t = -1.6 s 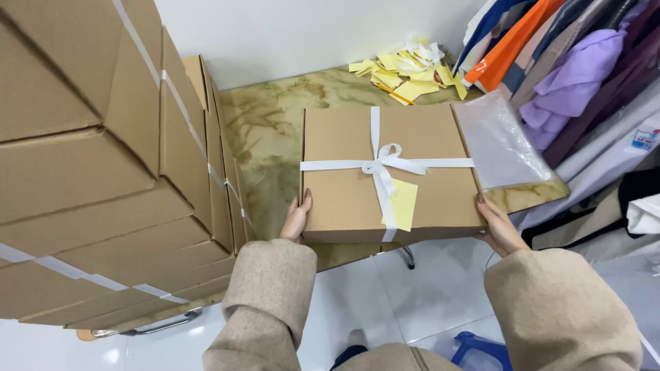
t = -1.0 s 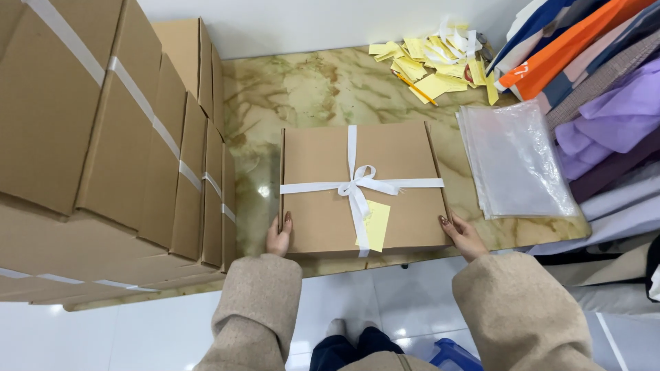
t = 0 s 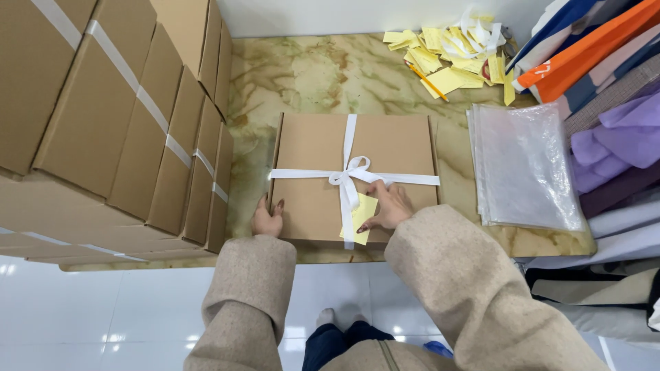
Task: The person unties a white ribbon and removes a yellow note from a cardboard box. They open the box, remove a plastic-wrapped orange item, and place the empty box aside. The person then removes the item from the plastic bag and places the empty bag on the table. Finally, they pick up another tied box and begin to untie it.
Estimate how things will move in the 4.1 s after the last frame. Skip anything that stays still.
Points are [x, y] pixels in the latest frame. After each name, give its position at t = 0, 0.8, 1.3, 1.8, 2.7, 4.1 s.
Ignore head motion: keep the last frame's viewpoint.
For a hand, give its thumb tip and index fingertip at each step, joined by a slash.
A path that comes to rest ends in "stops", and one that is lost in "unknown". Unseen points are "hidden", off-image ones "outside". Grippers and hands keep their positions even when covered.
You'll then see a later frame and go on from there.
yellow note: [361, 218] [397, 175] [392, 110] [385, 68] [394, 33] [376, 40]
left hand: [280, 203]/[267, 194] [374, 185]/[372, 171] [368, 117]/[370, 117] [348, 114]/[346, 113] [340, 102]/[338, 104] [315, 120]/[318, 116]
right hand: [360, 231]/[370, 192] [410, 178]/[417, 175] [415, 114]/[415, 116] [402, 74]/[400, 76] [408, 37]/[409, 40] [371, 130]/[369, 125]

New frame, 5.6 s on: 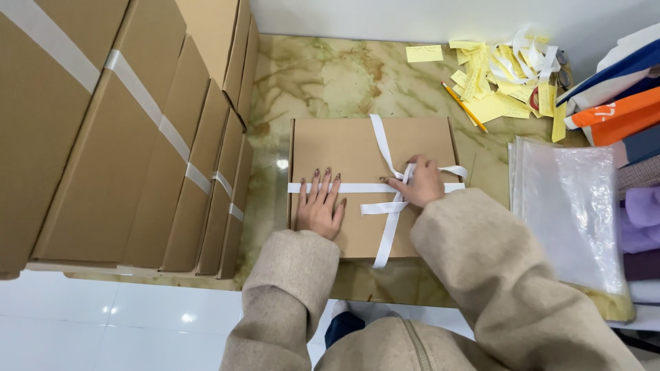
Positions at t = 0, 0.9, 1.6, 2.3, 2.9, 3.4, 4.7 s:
brown cardboard box: [375, 185] [375, 185] [378, 181] [370, 190] [367, 192] [338, 169] [348, 147]
white ribbon: [400, 188] [419, 190] [393, 179] [304, 172] [448, 154] [498, 110] [446, 192]
left hand: [344, 203]/[340, 178] [336, 199]/[324, 166] [305, 199]/[305, 196] [319, 219]/[311, 215] [281, 222]/[279, 213] [251, 219]/[263, 207] [262, 196]/[268, 190]
right hand: [388, 182]/[412, 162] [566, 157]/[586, 150] [441, 180]/[469, 156] [308, 180]/[306, 183] [455, 88]/[454, 92] [564, 89]/[546, 98] [456, 195]/[462, 181]

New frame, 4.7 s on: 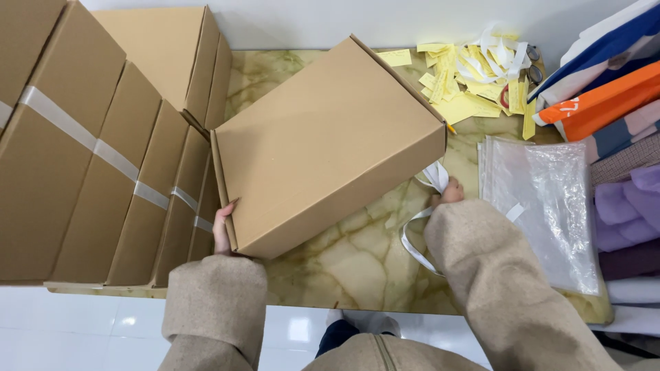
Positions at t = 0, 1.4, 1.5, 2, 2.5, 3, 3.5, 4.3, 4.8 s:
white ribbon: [431, 191] [419, 179] [408, 184] [414, 148] [389, 169] [425, 153] [493, 114] [513, 103] [513, 92]
left hand: [232, 201]/[241, 195] [328, 187]/[284, 144] [388, 200]/[345, 121] [401, 165]/[400, 176] [371, 102]/[385, 111] [439, 89]/[448, 93] [499, 93]/[503, 100] [467, 69]/[469, 77] [342, 116]/[344, 104]
right hand: [442, 193]/[448, 178] [439, 171]/[437, 168] [422, 176]/[417, 163] [484, 109]/[480, 78] [413, 195]/[406, 170] [461, 195]/[460, 202] [492, 105]/[495, 105] [511, 93]/[520, 73] [530, 104]/[519, 106]

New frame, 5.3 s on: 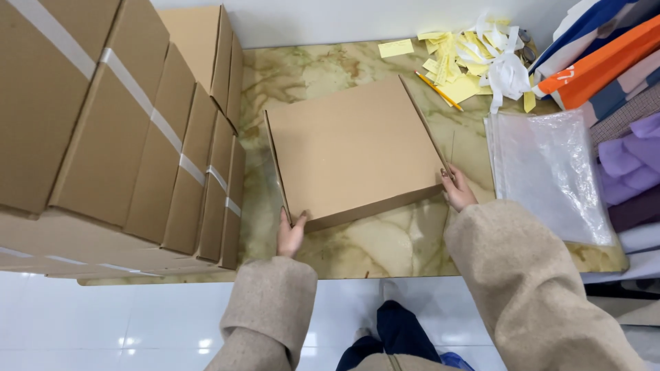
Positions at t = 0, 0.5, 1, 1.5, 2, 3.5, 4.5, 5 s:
brown cardboard box: [356, 153] [381, 168] [401, 178] [404, 181] [393, 194] [377, 133] [366, 157] [366, 157]
orange item in clear plastic bag: hidden hidden hidden hidden hidden [376, 177] [363, 179] [367, 182]
left hand: [305, 211]/[284, 207] [325, 223]/[288, 190] [328, 233]/[281, 174] [324, 227]/[290, 170] [315, 230]/[289, 231] [303, 140]/[292, 109] [320, 180]/[304, 178] [324, 188]/[324, 200]
right hand: [441, 172]/[445, 164] [476, 189]/[486, 175] [462, 225]/[518, 158] [489, 211]/[517, 153] [497, 220]/[494, 218] [452, 106]/[458, 72] [419, 170]/[434, 163] [417, 171]/[418, 173]

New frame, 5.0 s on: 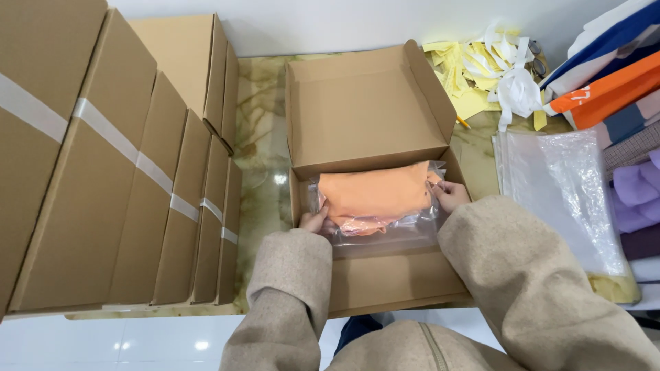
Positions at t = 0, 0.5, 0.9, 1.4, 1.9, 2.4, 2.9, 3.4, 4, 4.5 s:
brown cardboard box: [371, 170] [371, 170] [371, 170] [371, 170] [371, 170] [384, 178] [381, 153] [388, 169] [427, 255] [395, 210]
orange item in clear plastic bag: [376, 201] [501, 173] [550, 186] [550, 209] [581, 206] stops
left hand: [329, 205]/[330, 216] [407, 182]/[410, 178] [474, 185]/[476, 184] [478, 193]/[468, 193] [324, 150]/[297, 136] [299, 144]/[295, 149] [296, 147]/[290, 141] [320, 189]/[308, 170] [300, 259]/[315, 222] [324, 274]/[320, 263]
right hand: [428, 188]/[429, 189] [560, 165]/[560, 162] [598, 195]/[598, 187] [583, 208]/[612, 191] [470, 141]/[470, 138] [449, 118]/[452, 122] [462, 113]/[464, 116] [457, 156]/[461, 157] [565, 208]/[548, 185] [496, 247]/[485, 233]

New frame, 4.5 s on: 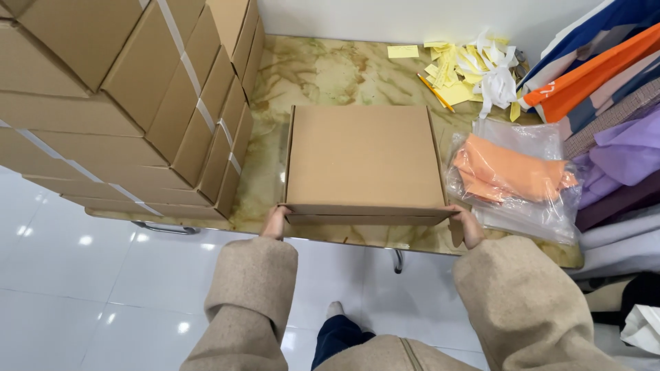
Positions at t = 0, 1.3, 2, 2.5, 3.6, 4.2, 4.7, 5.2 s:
brown cardboard box: [364, 163] [387, 123] [360, 139] [357, 23] outside outside outside outside
left hand: [293, 209]/[293, 204] [251, 119]/[273, 105] [294, 152]/[273, 164] [271, 75]/[243, 85] [260, 38]/[230, 42] [242, 56]/[221, 60] [287, 82]/[274, 73] [387, 161]/[387, 152]
right hand: [453, 213]/[445, 202] [542, 133]/[510, 111] [442, 157]/[442, 180] [443, 92]/[439, 93] [252, 11]/[277, 3] [217, 17]/[243, 24] [282, 55]/[284, 63] [452, 162]/[444, 156]

